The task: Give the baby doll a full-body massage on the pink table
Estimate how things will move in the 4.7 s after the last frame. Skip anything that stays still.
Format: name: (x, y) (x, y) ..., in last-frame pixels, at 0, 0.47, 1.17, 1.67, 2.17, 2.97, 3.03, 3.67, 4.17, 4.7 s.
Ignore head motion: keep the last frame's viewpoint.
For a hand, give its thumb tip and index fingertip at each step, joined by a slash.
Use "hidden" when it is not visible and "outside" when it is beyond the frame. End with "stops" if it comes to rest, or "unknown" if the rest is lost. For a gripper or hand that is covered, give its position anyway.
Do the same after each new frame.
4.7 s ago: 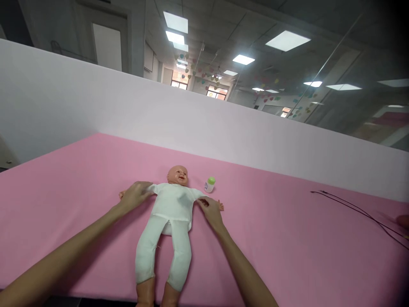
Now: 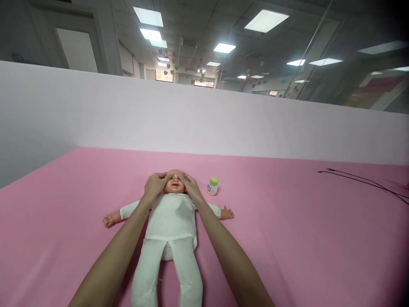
left hand: (172, 173)/(171, 180) (172, 173)/(170, 180) (173, 193)/(173, 174) (177, 193)/(172, 174) (177, 192)/(171, 176) (167, 188)/(166, 179) (166, 192)/(163, 182) (127, 218)/(126, 212) (129, 197)/(122, 190) (152, 218)/(160, 217)
right hand: (180, 174)/(177, 174) (180, 174)/(177, 175) (180, 193)/(178, 172) (174, 194)/(176, 174) (175, 195)/(178, 174) (178, 183)/(183, 172) (179, 186)/(185, 176) (219, 220)/(223, 216) (219, 199)/(224, 198) (195, 216)/(188, 210)

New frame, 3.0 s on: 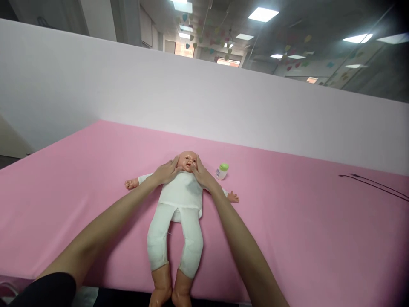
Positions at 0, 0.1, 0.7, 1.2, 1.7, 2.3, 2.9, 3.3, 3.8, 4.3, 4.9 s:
left hand: (181, 167)/(181, 159) (179, 170)/(177, 161) (145, 186)/(144, 181) (149, 169)/(142, 163) (167, 189)/(173, 190) (148, 169)/(146, 170) (167, 188)/(172, 184) (152, 171)/(152, 170) (164, 183)/(167, 177) (163, 183)/(166, 179) (148, 168)/(149, 169)
right hand: (192, 163)/(197, 155) (193, 166)/(198, 159) (224, 202)/(229, 199) (229, 184)/(233, 184) (204, 194)/(198, 188) (228, 182)/(225, 180) (205, 194)/(205, 187) (227, 184)/(226, 181) (209, 194)/(208, 185) (214, 194)/(212, 184) (228, 185)/(227, 186)

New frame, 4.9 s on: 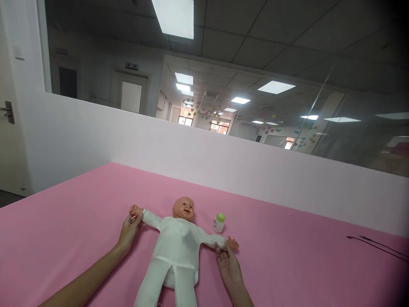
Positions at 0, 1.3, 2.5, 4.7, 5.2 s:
baby doll in white outfit: (177, 249) (177, 250) (176, 249) (173, 257) (173, 257)
left hand: (145, 213)/(145, 213) (159, 240)/(166, 233) (155, 229)/(156, 217) unknown
right hand: (222, 238)/(221, 239) (200, 253)/(197, 241) (204, 246)/(205, 235) (192, 235)/(196, 210) (192, 240)/(194, 229)

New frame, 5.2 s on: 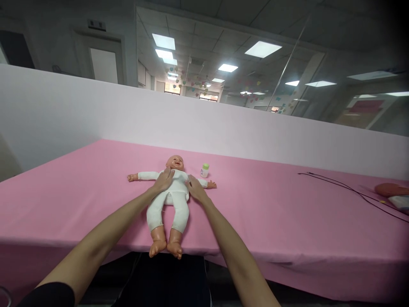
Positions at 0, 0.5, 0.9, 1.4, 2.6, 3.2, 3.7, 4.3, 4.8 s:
baby doll in white outfit: (173, 187) (173, 187) (173, 187) (172, 184) (172, 183) (170, 175) (171, 178) (170, 175) (170, 175)
right hand: (185, 180)/(187, 175) (188, 181)/(193, 177) (193, 182)/(194, 182) (207, 181)/(211, 184) (188, 165)/(188, 169) (191, 179)/(189, 175) (187, 164)/(187, 167) (191, 170)/(189, 169) (190, 168)/(189, 171)

